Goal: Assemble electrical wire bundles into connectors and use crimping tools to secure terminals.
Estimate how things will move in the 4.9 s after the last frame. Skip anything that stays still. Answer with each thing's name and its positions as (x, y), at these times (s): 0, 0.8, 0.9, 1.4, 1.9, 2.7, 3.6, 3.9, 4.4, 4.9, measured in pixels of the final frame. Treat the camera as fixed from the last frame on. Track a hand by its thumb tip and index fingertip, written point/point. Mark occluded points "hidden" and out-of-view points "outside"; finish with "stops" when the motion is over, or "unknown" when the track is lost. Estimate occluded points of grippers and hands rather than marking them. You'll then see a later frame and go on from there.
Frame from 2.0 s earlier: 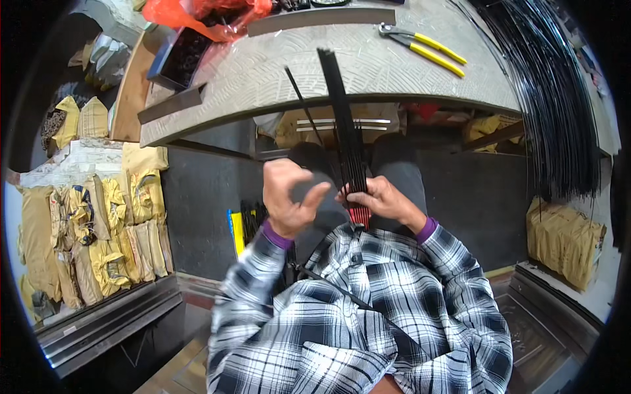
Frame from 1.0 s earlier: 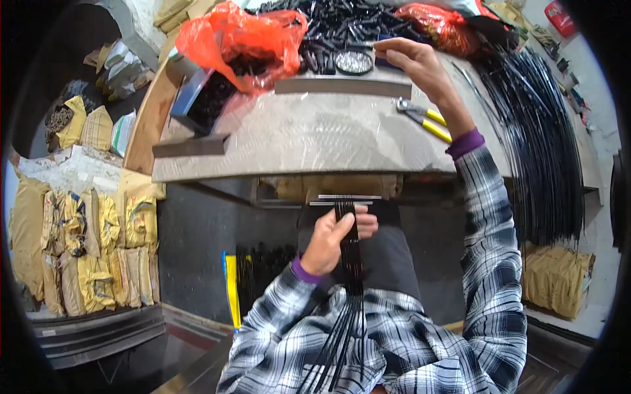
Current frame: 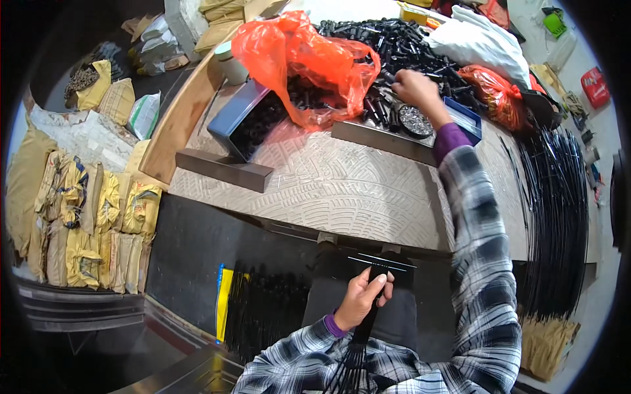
bundle of black umbrella ribs with tie wires: (360, 335) (356, 343) (356, 344) (371, 348) (385, 363) (397, 367) (401, 365) (399, 362) (398, 364) (391, 361)
short black plastic notched hub: hidden hidden hidden (420, 231) (432, 271) (414, 297) (417, 296) (414, 298) (413, 307) (391, 289)
long black plastic runner sleeve: hidden hidden hidden (442, 240) (454, 272) hidden (431, 274) (428, 277) (434, 280) (441, 310)
left hand: (384, 276)/(392, 278) (383, 280)/(390, 283) (383, 281)/(390, 284) (380, 274)/(390, 276) (398, 305)/(400, 300) (410, 324)/(403, 299) (414, 323)/(405, 296) (410, 317)/(404, 299) (409, 317)/(401, 295) (395, 310)/(387, 291)
right hand: (397, 86)/(400, 85) (332, 106)/(336, 100) (330, 106)/(336, 102) (420, 235)/(423, 223) (441, 262)/(433, 254) (415, 285)/(414, 281) (411, 281)/(419, 283) (404, 289)/(418, 286) (418, 287)/(414, 285) (428, 295)/(418, 290)

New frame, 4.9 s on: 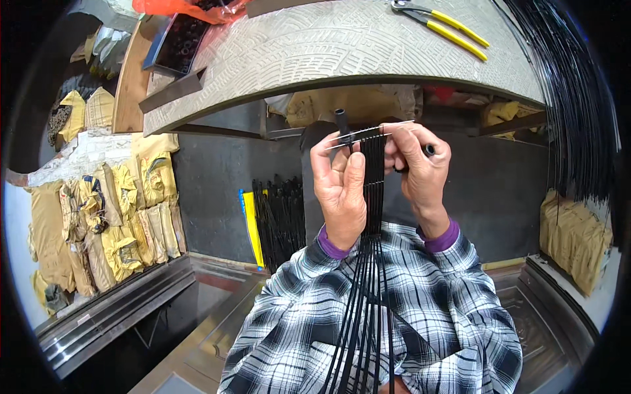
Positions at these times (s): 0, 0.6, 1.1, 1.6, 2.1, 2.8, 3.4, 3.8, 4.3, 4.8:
bundle of black umbrella ribs with tie wires: (372, 231) (370, 234) (374, 236) (373, 239) (377, 239) (361, 236) (361, 238) (360, 240) (363, 241) (365, 243)
short black plastic notched hub: (344, 129) (339, 134) (330, 141) (326, 142) (329, 145) (368, 134) (358, 130) (355, 135) (315, 145) (299, 156)
long black plastic runner sleeve: (426, 152) (412, 150) (401, 165) (389, 169) (385, 167) (361, 94) (334, 103) (319, 109) (303, 116) (281, 126)
left hand: (358, 156)/(342, 134) (357, 159)/(337, 138) (342, 166)/(326, 151) (327, 164)/(332, 146) (326, 168)/(331, 143) (360, 152)/(362, 136) (357, 145)/(357, 122) (352, 152)/(352, 128) (307, 160)/(316, 135) (291, 168)/(309, 141)
right hand: (398, 130)/(384, 126) (378, 144)/(372, 134) (359, 169)/(353, 162) (354, 168)/(350, 157) (348, 175)/(344, 165) (353, 105)/(330, 73) (338, 109)/(345, 86) (339, 130)/(335, 71) (332, 156)/(347, 130) (323, 167)/(320, 163)

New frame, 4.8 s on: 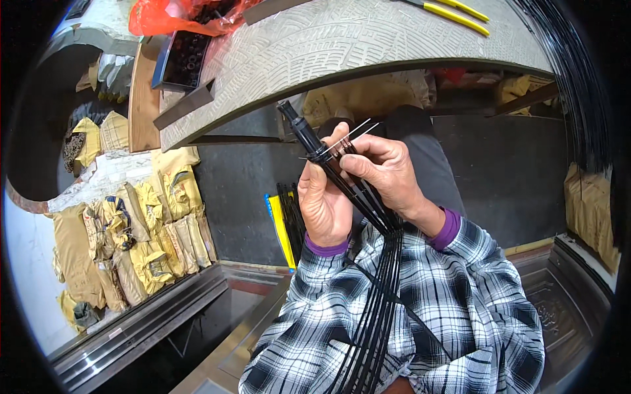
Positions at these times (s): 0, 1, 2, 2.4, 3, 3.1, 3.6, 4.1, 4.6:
bundle of black umbrella ribs with tie wires: (392, 233) (389, 237) (324, 181) (299, 189) (314, 205) (316, 209) (308, 211) (295, 217) (309, 218)
short black plastic notched hub: (318, 153) (319, 162) (325, 129) (292, 157) (293, 172) (294, 176) (286, 187) (288, 195) (290, 197)
long black plastic runner sleeve: (298, 125) (296, 134) (303, 105) (269, 146) (267, 160) (267, 163) (259, 180) (260, 189) (263, 191)
left hand: (313, 165)/(327, 137) (314, 178)/(323, 146) (352, 229)/(297, 153) (292, 166)/(280, 151) (287, 186)/(277, 167) (291, 188)/(281, 169) (286, 203)/(282, 179) (278, 217)/(290, 182) (278, 219)/(287, 186)
right hand: (344, 161)/(341, 158) (341, 180)/(341, 169) (335, 146)/(341, 138) (311, 171)/(318, 160) (313, 177)/(312, 170) (309, 181)/(309, 173) (313, 195)/(317, 189) (310, 208)/(316, 196) (310, 203)/(315, 195)

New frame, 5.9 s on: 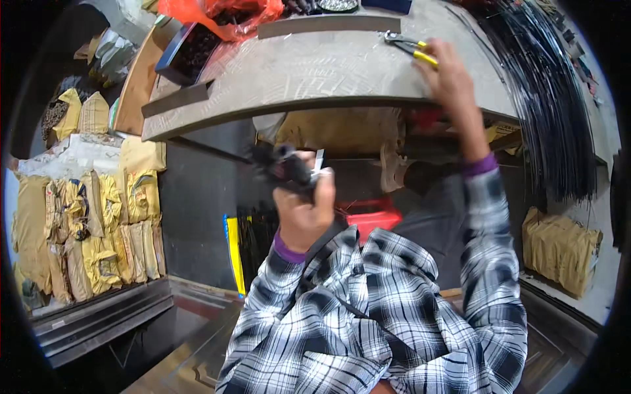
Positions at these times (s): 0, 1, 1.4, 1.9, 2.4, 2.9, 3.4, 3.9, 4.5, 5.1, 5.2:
bundle of black umbrella ribs with tie wires: (288, 172) (342, 213) (339, 216) (336, 251) (328, 252) (328, 254) (326, 232) (288, 241) (282, 226) (288, 226) (282, 228)
yellow-handled end-cutting pliers: (417, 49) (415, 186) (405, 199) (404, 237) (400, 243) (401, 234) (393, 215) (363, 180) (361, 180) (345, 150) (344, 163)
short black plastic notched hub: (301, 178) hidden hidden hidden hidden hidden hidden (304, 223) (299, 211) (307, 213) (300, 213)
long black plastic runner sleeve: (289, 163) (357, 200) (354, 201) (353, 242) (347, 242) (344, 241) (338, 217) (290, 227) (277, 211) (288, 211) (277, 212)
left hand: (321, 175)/(310, 164) (358, 207)/(345, 200) (353, 211)/(341, 202) (365, 268)/(371, 222) (363, 269)/(371, 222) (366, 268)/(365, 218) (366, 242)/(353, 202) (331, 216)/(302, 178) (322, 205)/(296, 177) (326, 210)/(303, 176) (320, 206)/(295, 171)
right hand: (413, 69)/(421, 58) (420, 159)/(403, 151) (420, 192)/(408, 185) (419, 254)/(413, 216) (416, 264)/(408, 222) (418, 245)/(415, 228) (406, 232)/(399, 211) (345, 223)/(346, 201) (372, 181)/(366, 166) (331, 193)/(337, 190) (336, 201)/(340, 191)

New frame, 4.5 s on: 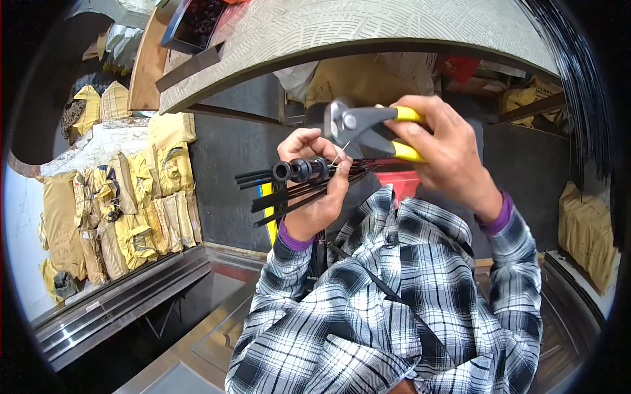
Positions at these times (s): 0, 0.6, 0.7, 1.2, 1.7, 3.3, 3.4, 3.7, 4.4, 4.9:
bundle of black umbrella ribs with tie wires: (301, 187) (307, 187) (300, 189) (298, 190) (289, 212) (299, 156) (300, 151) (284, 147) (275, 171) (286, 147)
yellow-handled end-cutting pliers: (389, 131) (367, 96) (369, 112) (399, 140) (409, 195) (408, 182) (408, 184) (367, 190) (379, 156) outside
short black plastic notched hub: (319, 169) (329, 171) (320, 171) (323, 174) (331, 199) (334, 156) (337, 151) (316, 142) (298, 154) hidden
long black plastic runner sleeve: (295, 170) (307, 169) (294, 171) (298, 173) (305, 210) (323, 133) (327, 125) (302, 110) (280, 139) (275, 130)
left hand: (347, 161)/(314, 130) (351, 167)/(322, 129) (343, 163)/(312, 124) (350, 173)/(348, 154) (358, 227)/(351, 143) (295, 172)/(357, 137) (296, 165)/(361, 136) (281, 149)/(346, 136) (278, 171)/(321, 147) (275, 141)/(312, 119)
right hand: (402, 133)/(394, 115) (354, 146)/(362, 144) (362, 156)/(367, 146) (404, 128)/(376, 108) (431, 234)/(417, 202) (431, 207)/(422, 212) (428, 209)/(420, 221) (388, 211)/(386, 229) (398, 175)/(373, 142) (387, 24)/(390, 21)

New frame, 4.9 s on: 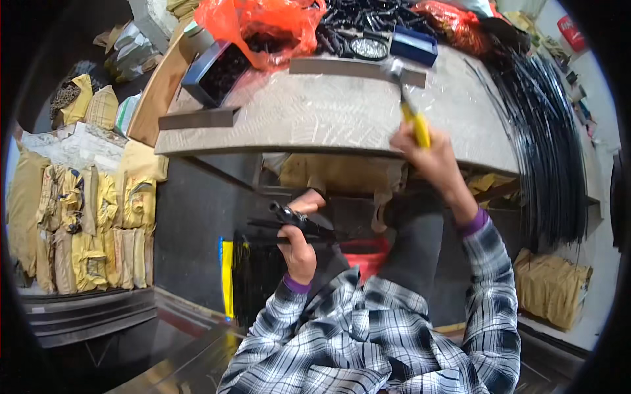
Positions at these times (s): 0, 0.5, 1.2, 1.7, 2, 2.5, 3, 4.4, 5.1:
bundle of black umbrella ribs with tie wires: (291, 230) (293, 224) (282, 220) (266, 227) (299, 250) (328, 291) (329, 298) (309, 277) (309, 290)
yellow-handled end-cutting pliers: (409, 110) (374, 38) (365, 32) (380, 46) (381, 192) (423, 242) (425, 247) (391, 248) (406, 270)
long black plastic runner sleeve: (283, 213) (300, 210) (290, 203) (273, 206) (327, 222) (358, 266) (352, 276) (327, 250) (333, 269)
left hand: (286, 225)/(313, 208) (298, 220)/(324, 207) (288, 215)/(316, 205) (274, 216)/(308, 204) (311, 241)/(337, 221) (346, 292)/(362, 261) (353, 301)/(361, 264) (328, 283)/(346, 236) (333, 294)/(353, 258)
right hand: (395, 138)/(398, 135) (383, 51)/(388, 48) (369, 48)/(375, 41) (370, 72)/(372, 76) (338, 235)/(344, 228) (358, 276)/(367, 267) (355, 277)/(365, 271) (414, 253)/(406, 246) (426, 284)/(407, 276)

